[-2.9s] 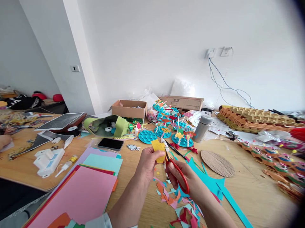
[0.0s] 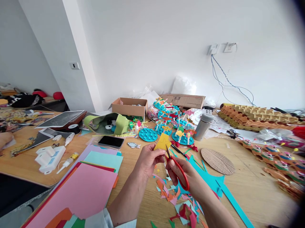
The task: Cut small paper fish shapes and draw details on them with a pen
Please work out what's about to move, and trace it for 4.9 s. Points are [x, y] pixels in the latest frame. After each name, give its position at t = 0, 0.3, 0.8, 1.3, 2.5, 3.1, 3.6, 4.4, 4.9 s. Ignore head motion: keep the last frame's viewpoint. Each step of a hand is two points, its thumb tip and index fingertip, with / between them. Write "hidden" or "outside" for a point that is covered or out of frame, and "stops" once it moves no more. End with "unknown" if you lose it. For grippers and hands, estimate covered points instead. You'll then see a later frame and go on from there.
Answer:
red-handled scissors: [174, 165] [174, 166] [174, 166] [173, 169] [174, 173] stops
small yellow paper piece: [163, 142] [165, 142] [164, 142] [163, 144] [163, 149] stops
left hand: [167, 152]/[164, 151] [166, 149]/[164, 147] [165, 149]/[163, 146] [163, 151]/[161, 148] [161, 155]/[159, 150] [161, 156]/[159, 151] [161, 156]/[160, 151] [162, 156]/[159, 151] [163, 150]/[160, 148]
right hand: [167, 159]/[169, 171] [167, 160]/[169, 172] [167, 160]/[169, 172] [167, 164]/[170, 177] [166, 170]/[174, 183] [166, 171]/[174, 183] [166, 171]/[171, 182] [166, 171]/[173, 182] [166, 170]/[174, 182]

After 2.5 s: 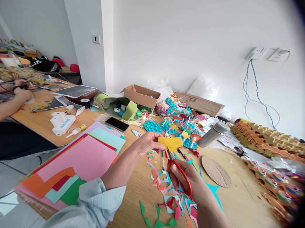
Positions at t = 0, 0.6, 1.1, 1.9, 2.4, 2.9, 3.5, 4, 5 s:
left hand: [168, 149]/[165, 144] [167, 149]/[165, 145] [167, 150]/[166, 144] [168, 150]/[165, 145] [170, 145]/[166, 142] [168, 143]/[163, 141] [171, 150]/[167, 146] [174, 151]/[171, 150] [175, 150]/[173, 150]
right hand: [168, 163]/[172, 177] [168, 164]/[172, 177] [168, 164]/[170, 175] [168, 164]/[171, 175] [169, 163]/[172, 176] [169, 161]/[172, 175] [172, 162]/[172, 174] [173, 161]/[172, 174] [176, 160]/[170, 170]

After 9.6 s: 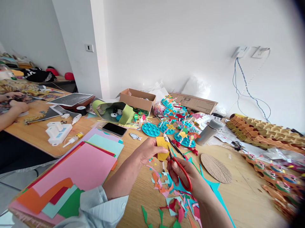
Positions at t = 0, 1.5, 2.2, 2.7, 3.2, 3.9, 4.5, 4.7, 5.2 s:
left hand: [171, 151]/[171, 152] [169, 151]/[169, 152] [169, 152]/[168, 152] [168, 151]/[167, 152] [168, 150]/[168, 152] [168, 147]/[166, 146] [169, 149]/[167, 148] stops

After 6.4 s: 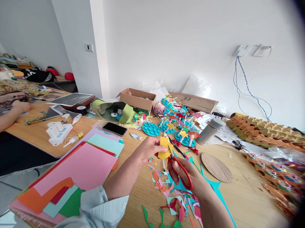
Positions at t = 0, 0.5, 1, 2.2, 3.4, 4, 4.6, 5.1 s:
small yellow paper piece: [165, 148] [165, 147] [166, 148] [166, 150] [166, 151] [166, 151] [167, 151] [169, 153]

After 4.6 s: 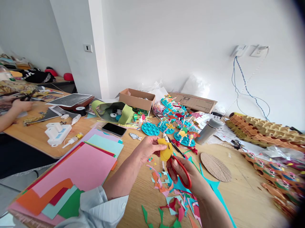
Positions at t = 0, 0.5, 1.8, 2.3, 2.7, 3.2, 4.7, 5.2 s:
small yellow paper piece: [166, 151] [168, 153] [170, 156] stops
left hand: [170, 147]/[166, 145] [170, 149]/[165, 149] [169, 150]/[167, 150] [168, 150]/[167, 150] [172, 150]/[167, 150] [172, 150]/[167, 150] [171, 151]/[167, 151] [169, 149]/[165, 149]
right hand: [171, 159]/[169, 170] [171, 159]/[173, 174] [166, 168]/[169, 171] stops

